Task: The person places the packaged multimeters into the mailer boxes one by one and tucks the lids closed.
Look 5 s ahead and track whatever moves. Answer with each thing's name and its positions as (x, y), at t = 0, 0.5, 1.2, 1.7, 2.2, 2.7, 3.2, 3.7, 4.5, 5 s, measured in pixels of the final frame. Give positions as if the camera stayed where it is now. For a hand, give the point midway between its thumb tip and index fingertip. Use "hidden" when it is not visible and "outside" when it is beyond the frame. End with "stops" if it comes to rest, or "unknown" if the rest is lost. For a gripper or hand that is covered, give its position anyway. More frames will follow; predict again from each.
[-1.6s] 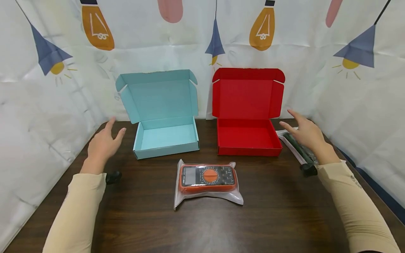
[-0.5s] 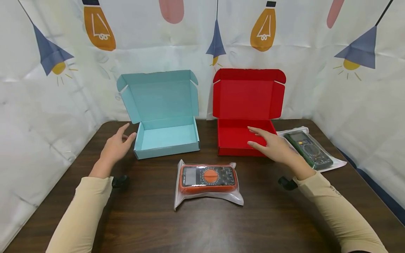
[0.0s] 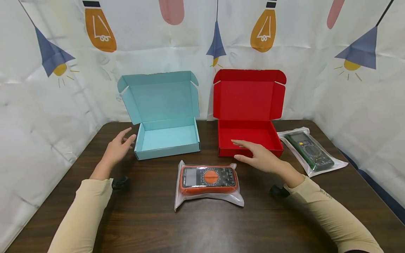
orange multimeter in plastic bag: (209, 180) (209, 180) (209, 180) (208, 180) (208, 180) (209, 180) (208, 179) (206, 169) (196, 152) (192, 145)
left hand: (124, 131) (126, 135) (127, 139) stops
right hand: (229, 151) (217, 160) (196, 179) (194, 185) (194, 185) (194, 185) (194, 184) (194, 174) (184, 156) (181, 149)

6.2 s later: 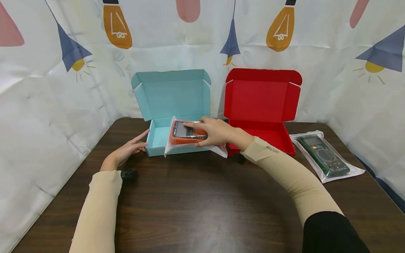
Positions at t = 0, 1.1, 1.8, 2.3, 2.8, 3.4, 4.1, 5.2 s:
orange multimeter in plastic bag: (196, 134) (191, 126) (184, 125) (180, 124) (178, 124) (180, 129) (180, 133) (181, 134)
right hand: (184, 136) (180, 128) (172, 128) (167, 127) (165, 127) (168, 132) (168, 136) (172, 137)

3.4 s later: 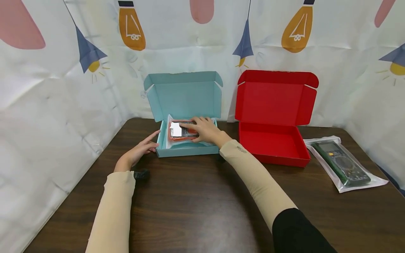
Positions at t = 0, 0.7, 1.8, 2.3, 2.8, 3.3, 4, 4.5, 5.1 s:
left hand: (151, 137) (152, 137) (151, 137) (152, 136) (151, 134) (148, 122) (137, 101) stops
right hand: (179, 134) (178, 137) (183, 138) (188, 139) (197, 134) (214, 118) (215, 106) (213, 106) (211, 110)

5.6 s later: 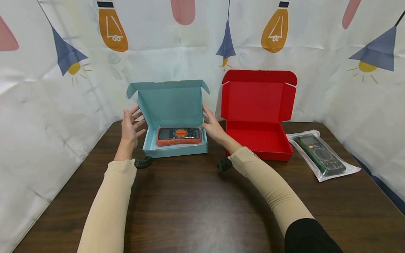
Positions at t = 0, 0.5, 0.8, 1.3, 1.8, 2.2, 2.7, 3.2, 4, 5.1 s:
light blue mailer box: (174, 122) (174, 123) (174, 123) (173, 125) (173, 126) (174, 129) (173, 130) (173, 131) stops
left hand: (124, 106) (126, 109) (127, 110) (127, 114) (127, 117) (127, 120) (126, 122) (118, 115) (128, 113) (129, 120)
right hand: (195, 113) (195, 117) (196, 118) (198, 121) (198, 124) (198, 126) (199, 128) (207, 113) (195, 115) (195, 121)

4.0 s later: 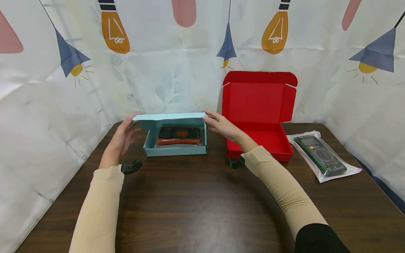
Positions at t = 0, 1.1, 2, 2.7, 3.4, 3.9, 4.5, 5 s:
left hand: (130, 114) (130, 121) (137, 127) (140, 133) (142, 138) (145, 137) (149, 139) (154, 141)
right hand: (196, 116) (196, 122) (196, 127) (195, 134) (195, 140) (188, 141) (187, 145) (186, 148)

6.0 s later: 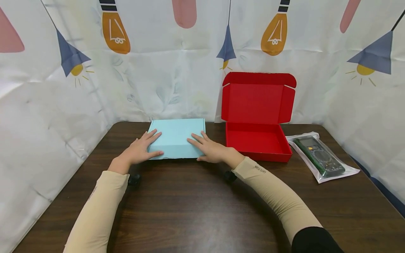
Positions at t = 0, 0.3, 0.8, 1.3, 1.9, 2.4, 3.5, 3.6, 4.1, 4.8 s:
right hand: (186, 151) (186, 151) (186, 152) (185, 151) (184, 151) (184, 153) (199, 151) (198, 151) (198, 151) (201, 153)

